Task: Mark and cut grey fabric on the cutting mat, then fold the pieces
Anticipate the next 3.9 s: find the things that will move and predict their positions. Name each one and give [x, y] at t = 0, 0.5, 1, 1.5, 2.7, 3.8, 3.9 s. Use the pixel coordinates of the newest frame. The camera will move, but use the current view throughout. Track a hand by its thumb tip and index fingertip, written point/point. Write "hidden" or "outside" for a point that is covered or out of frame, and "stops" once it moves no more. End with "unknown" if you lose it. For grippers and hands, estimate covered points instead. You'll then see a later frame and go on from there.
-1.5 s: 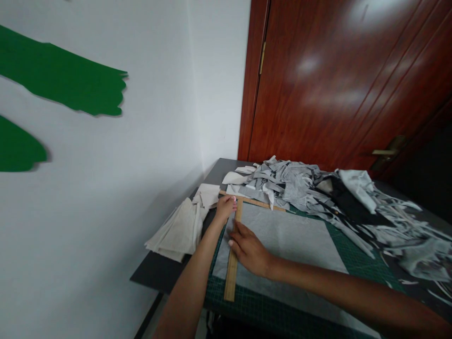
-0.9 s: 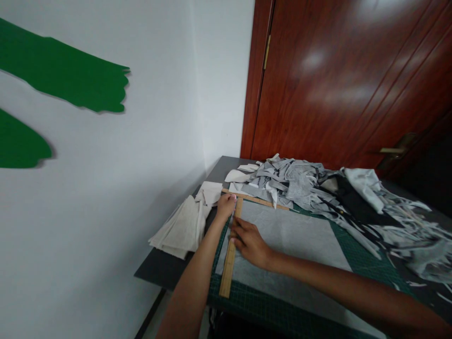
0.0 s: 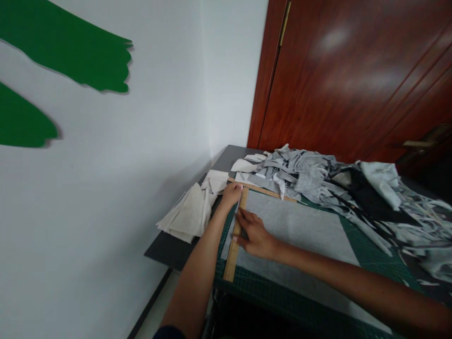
small pink marking tool: [242, 187] [243, 190] [243, 190] [242, 193] [237, 187] [223, 181] [222, 181]
left hand: [242, 187]/[243, 192] [242, 188]/[245, 192] [243, 187]/[246, 190] [243, 188]/[245, 190] [238, 184]/[239, 187] [220, 173]/[223, 176] [221, 173]/[223, 176]

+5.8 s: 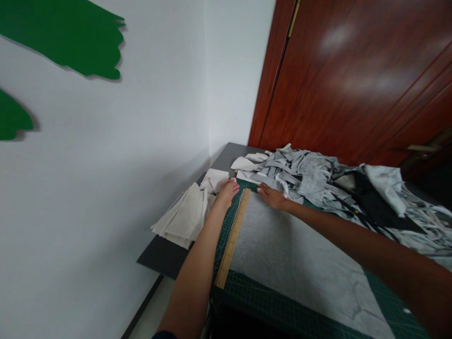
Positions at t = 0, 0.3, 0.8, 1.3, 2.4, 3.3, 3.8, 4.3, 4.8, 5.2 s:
long wooden ruler: [260, 186] [263, 179] hidden hidden [331, 202] [346, 221] [359, 236] stops
small pink marking tool: [235, 182] [236, 182] [236, 182] [236, 181] [238, 183] [242, 186] [244, 188] stops
wide off-white fabric strip: [249, 176] [249, 176] [247, 177] hidden [332, 172] stops
left hand: [237, 178]/[236, 180] [237, 178]/[236, 181] [238, 178]/[236, 181] [239, 178]/[237, 181] [242, 180]/[240, 186] [244, 185]/[241, 192] [245, 187]/[243, 194] stops
right hand: [257, 187]/[256, 187] [262, 183]/[263, 186] [272, 188]/[275, 185] unknown

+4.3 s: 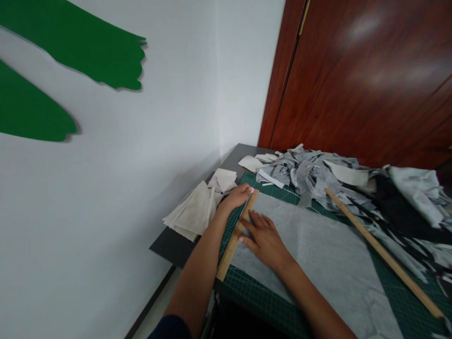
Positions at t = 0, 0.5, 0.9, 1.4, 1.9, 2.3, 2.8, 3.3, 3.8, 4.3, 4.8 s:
bunch of grey fabric scraps: [306, 173] [306, 173] [306, 173] [306, 173] [306, 173] [306, 173] [306, 173] [298, 168] [301, 166] [302, 171] [302, 171]
right hand: [239, 238]/[239, 221] [239, 242]/[240, 222] [239, 246]/[241, 222] [235, 245]/[239, 220] [245, 338]/[239, 279] [298, 248]/[297, 225] [279, 197]/[281, 186] [270, 180]/[273, 176] [273, 181]/[273, 178] [257, 246]/[254, 225] [233, 262]/[232, 237]

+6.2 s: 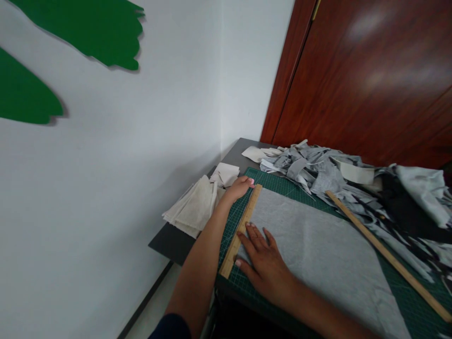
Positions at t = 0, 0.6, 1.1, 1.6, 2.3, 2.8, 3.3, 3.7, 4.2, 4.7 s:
small pink marking tool: [251, 183] [253, 185] [254, 184] [254, 185] [255, 185] [254, 186] [254, 186] [252, 185] [279, 199] [279, 202]
left hand: [252, 181]/[253, 187] [254, 182]/[254, 188] [255, 183]/[255, 189] [255, 183]/[255, 190] [255, 183]/[255, 190] [255, 184]/[255, 190] [255, 184]/[255, 190] [253, 183]/[254, 189] [281, 198]/[278, 203] [281, 203]/[277, 207]
right hand: [239, 261]/[237, 235] [241, 264]/[239, 236] [242, 264]/[241, 236] [243, 264]/[239, 239] [241, 270]/[236, 245] [241, 270]/[236, 245] [241, 271]/[235, 243] [241, 271]/[234, 243] [239, 272]/[234, 243] [237, 270]/[235, 237]

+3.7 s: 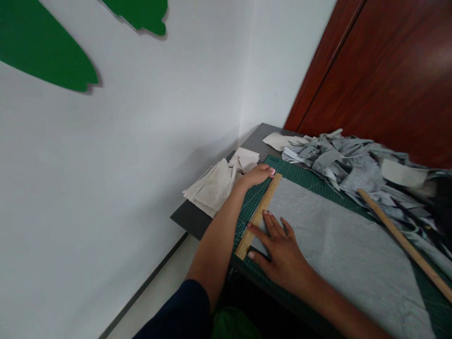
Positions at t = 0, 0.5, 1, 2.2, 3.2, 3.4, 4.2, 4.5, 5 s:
small pink marking tool: [272, 172] [301, 189] [300, 193] [298, 187] [297, 186] [297, 185] [272, 157] [274, 161] [281, 168]
left hand: [273, 170]/[273, 177] [303, 188]/[298, 193] [302, 194]/[297, 198] [300, 187]/[297, 193] [298, 184]/[296, 192] [298, 182]/[297, 190] [273, 156]/[273, 162] [276, 158]/[276, 165] [282, 166]/[279, 174]
right hand: [253, 252]/[249, 226] [251, 253]/[248, 226] [251, 250]/[250, 220] [284, 213]/[294, 198] [266, 223]/[260, 207] [262, 222]/[259, 206] [254, 222]/[263, 217] [254, 222]/[264, 217] [254, 219]/[260, 217]

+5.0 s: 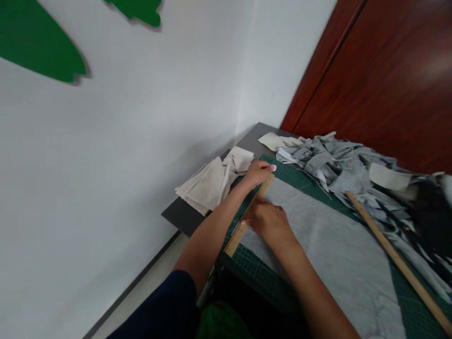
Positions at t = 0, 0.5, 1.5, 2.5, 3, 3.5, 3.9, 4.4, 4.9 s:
small pink marking tool: [273, 169] [262, 172] [264, 174] [261, 181] [258, 187] [255, 193] [252, 195] [245, 204] [233, 225]
left hand: [275, 166]/[271, 174] [261, 172]/[264, 172] [264, 175]/[264, 181] [260, 181]/[261, 185] [257, 189]/[253, 192] [255, 192]/[251, 198] [251, 193]/[251, 201] [244, 202]/[246, 210] [234, 224]/[236, 232]
right hand: [245, 218]/[251, 216] [244, 217]/[252, 215] [244, 217]/[251, 213] [244, 217]/[250, 212] [244, 218]/[249, 210] [244, 216]/[250, 206] [243, 214]/[251, 204] [246, 210]/[253, 207] [244, 213]/[254, 209]

